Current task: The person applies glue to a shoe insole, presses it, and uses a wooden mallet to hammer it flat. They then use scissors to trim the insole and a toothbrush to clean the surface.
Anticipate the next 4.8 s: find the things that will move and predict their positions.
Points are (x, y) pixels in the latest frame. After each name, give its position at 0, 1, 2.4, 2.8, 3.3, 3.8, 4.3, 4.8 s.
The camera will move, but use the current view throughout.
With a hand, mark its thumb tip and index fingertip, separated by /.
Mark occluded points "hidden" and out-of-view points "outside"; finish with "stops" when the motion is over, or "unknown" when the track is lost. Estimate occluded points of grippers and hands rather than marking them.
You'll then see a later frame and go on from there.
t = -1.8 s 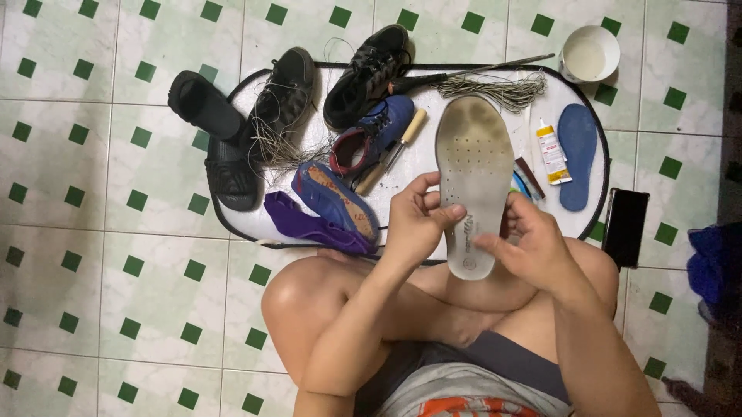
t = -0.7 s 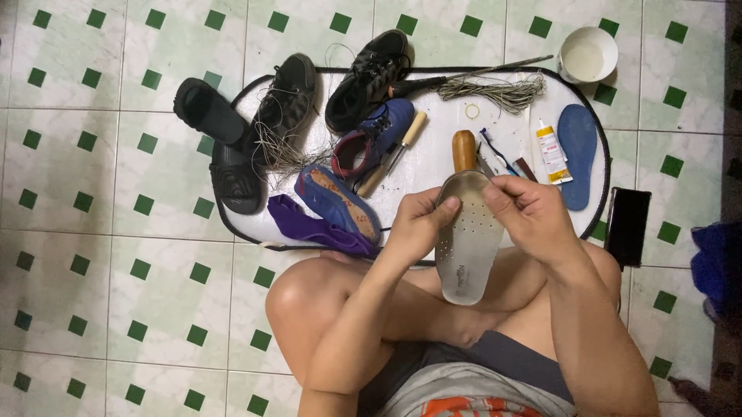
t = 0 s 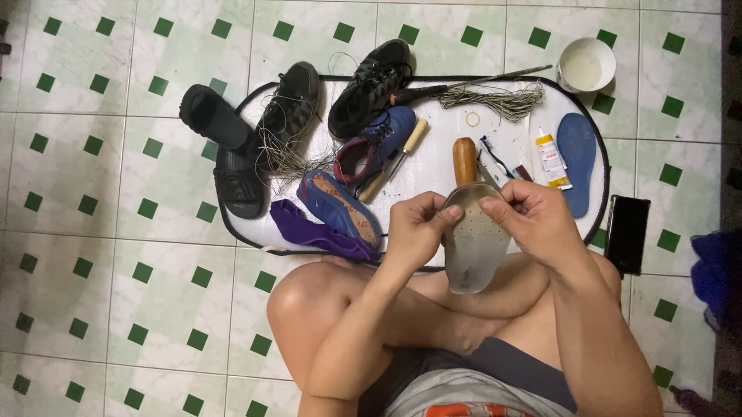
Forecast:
gray perforated insole: (475, 237) (471, 242) (481, 259) (470, 247) (487, 230) (486, 224) (503, 221) (495, 227)
left hand: (458, 208)/(456, 214) (449, 201)/(457, 215) (458, 216)/(458, 210) (462, 224)/(467, 220) (457, 217)/(468, 209) (469, 213)/(469, 214) (460, 204)/(472, 204) (459, 215)/(468, 215)
right hand: (486, 200)/(498, 221) (480, 202)/(476, 218) (477, 240)/(487, 248) (479, 245)/(491, 248) (515, 221)/(518, 223) (515, 217)/(512, 207) (541, 197)/(534, 209) (528, 201)/(523, 213)

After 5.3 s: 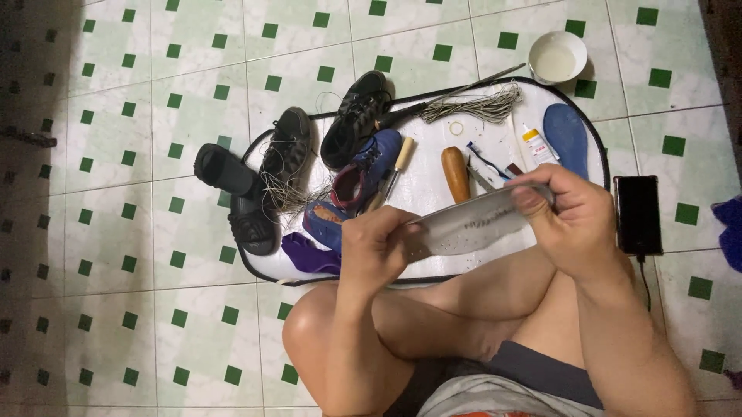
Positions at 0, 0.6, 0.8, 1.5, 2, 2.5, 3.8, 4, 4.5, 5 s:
gray perforated insole: (470, 225) (471, 241) (471, 279) (469, 264) (474, 275) (474, 268) (458, 257) (468, 274) (473, 273) (424, 241)
left hand: (410, 234)/(415, 225) (450, 220)/(453, 233) (451, 225)/(458, 231) (465, 242)/(463, 237) (467, 252)/(466, 248) (467, 251)/(465, 246) (446, 225)/(440, 219) (448, 225)/(439, 222) (448, 227)/(447, 222) (409, 215)/(409, 204)
right hand: (518, 194)/(516, 190) (464, 250)/(469, 218) (458, 222)/(459, 227) (484, 214)/(481, 185) (509, 145)/(516, 159) (466, 195)/(478, 201) (451, 227)/(471, 247) (455, 241)/(484, 264) (469, 229)/(471, 250) (448, 247)/(444, 257)

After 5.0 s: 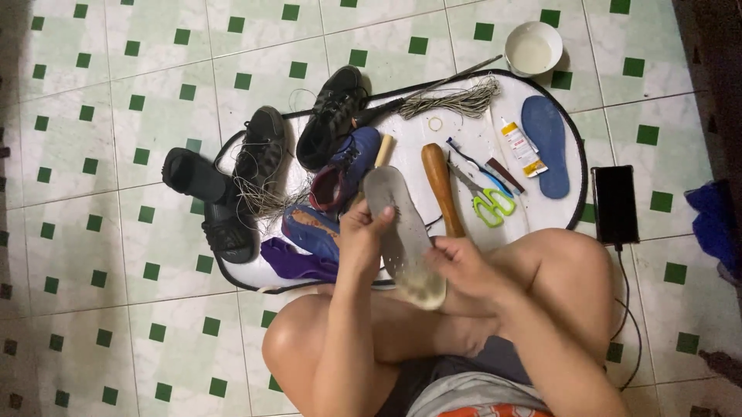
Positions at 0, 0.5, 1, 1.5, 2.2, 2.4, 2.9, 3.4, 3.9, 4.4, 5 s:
gray perforated insole: (405, 237) (400, 246) (396, 249) (394, 250) (397, 231) (393, 234) (380, 237) (373, 241) (372, 237) (393, 237) (397, 221)
blue and white toothbrush: (479, 168) (475, 145) (433, 165) (442, 140) (482, 149) (478, 155) (458, 179) (469, 172) (449, 171) stops
green-handled scissors: (481, 195) (481, 195) (481, 195) (481, 195) (481, 195) (481, 195) (481, 195) (481, 195) (478, 207) (467, 217) (448, 206)
left hand: (389, 212)/(388, 200) (386, 220)/(389, 199) (382, 225)/(395, 198) (381, 226)/(395, 195) (385, 222)/(392, 196) (381, 214)/(383, 194) (378, 215)/(375, 195) (369, 221)/(366, 197) (368, 204)/(378, 203) (395, 203)/(405, 202) (396, 198)/(409, 195)
right hand: (429, 242)/(425, 252) (485, 164)/(490, 161) (487, 190)/(471, 178) (500, 173)/(491, 162) (513, 182)/(515, 175) (502, 177)/(504, 174) (483, 211)/(493, 195) (501, 197)/(511, 190) (501, 220)/(504, 221) (506, 258)/(480, 223) (503, 243)/(482, 236)

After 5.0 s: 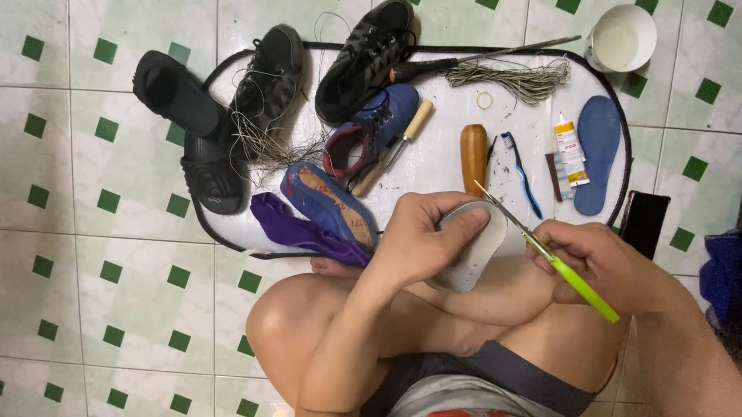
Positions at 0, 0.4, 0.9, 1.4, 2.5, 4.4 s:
gray perforated insole: (467, 247) (464, 256) (464, 260) (459, 255) (455, 264) hidden
green-handled scissors: (545, 250) (545, 250) (542, 250) (552, 218) (533, 261) (546, 222)
left hand: (476, 220)/(486, 215) (475, 223)/(484, 219) (474, 227)/(482, 222) (469, 224)/(478, 216) (466, 236)/(474, 228) (463, 225)/(489, 185)
right hand: (558, 277)/(535, 264) (554, 302)/(539, 266) (544, 293)/(542, 270) (561, 241)/(526, 231) (533, 312)/(529, 275) (546, 253)/(582, 234)

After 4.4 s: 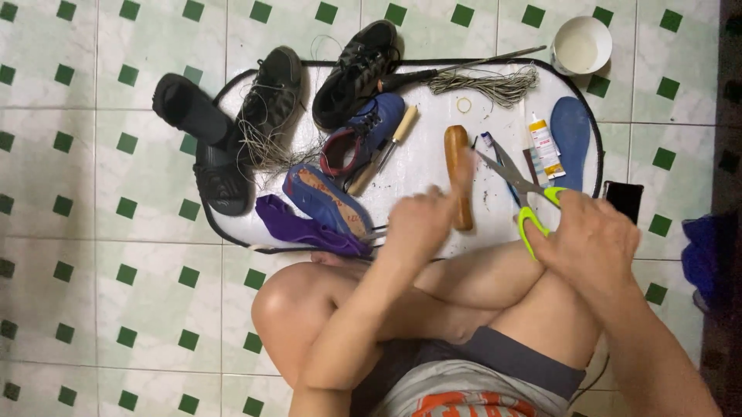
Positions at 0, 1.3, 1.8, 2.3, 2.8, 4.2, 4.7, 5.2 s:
gray perforated insole: hidden (331, 233) (388, 255) (362, 256) (313, 242) (298, 242) (300, 245) (324, 243)
blue and white toothbrush: (503, 166) (503, 166) (503, 166) (503, 166) (503, 166) (439, 225) (436, 221) (411, 208)
green-handled scissors: (524, 190) (321, 190) (388, 222) (344, 211) (287, 204) (266, 205) (267, 206) (293, 201)
wooden mallet: (459, 177) (460, 167) (384, 167) (347, 164) (279, 149) (257, 158) (259, 160) (286, 155)
black shoelace: hidden (425, 215) (425, 215) (446, 204) (405, 215) (373, 206) (373, 206) (383, 202)
left hand: (450, 199)/(468, 157) (295, 177)/(293, 178) (373, 197)/(370, 198) (328, 190)/(315, 187) (260, 198)/(237, 189) (246, 192)/(222, 189) (245, 194)/(225, 190) (270, 189)/(256, 186)
right hand: (529, 222)/(561, 203) (454, 199)/(464, 198) (408, 228)/(401, 202) (454, 176)/(478, 176) (422, 211)/(427, 213) (458, 227)/(450, 217) (447, 211)/(447, 225) (424, 228)/(424, 211)

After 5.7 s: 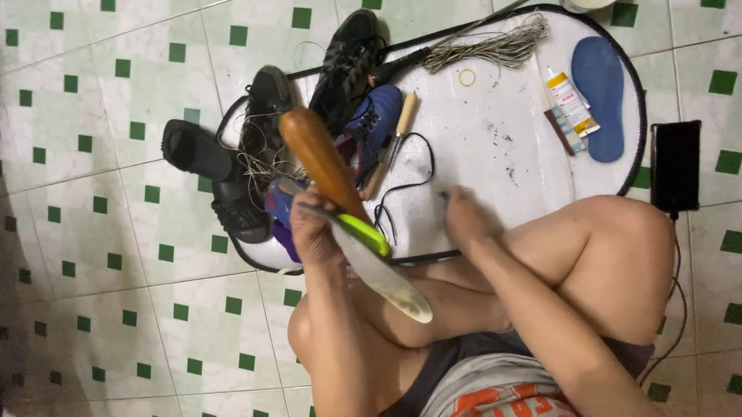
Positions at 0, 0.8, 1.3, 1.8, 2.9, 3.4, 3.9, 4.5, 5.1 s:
gray perforated insole: (371, 266) (391, 227) (364, 231) (365, 231) (413, 233) (411, 233) (413, 226) (405, 223) (403, 226)
blue and white toothbrush: (444, 197) (489, 186) (479, 187) (458, 189) (551, 170) (557, 163) (516, 216) (507, 186) (514, 205)
green-handled scissors: (345, 222) (376, 187) (336, 190) (336, 190) (403, 189) (399, 190) (400, 183) (392, 182) (388, 182)
wooden mallet: (327, 174) (352, 135) (310, 142) (309, 142) (398, 140) (392, 140) (392, 132) (380, 128) (374, 131)
left hand: (324, 204)/(315, 205) (337, 165)/(348, 172) (292, 180)/(304, 179) (292, 179)/(304, 180) (384, 163)/(386, 172) (382, 176)/(380, 169) (381, 155)/(388, 165) (367, 154)/(373, 163) (363, 159)/(373, 170)
right hand: (449, 201)/(457, 197) (515, 192)/(509, 183) (496, 165)/(497, 182) (486, 206)/(477, 190) (582, 166)/(569, 159) (588, 170)/(586, 164) (543, 207)/(529, 205) (535, 187)/(520, 182) (543, 201)/(530, 198)

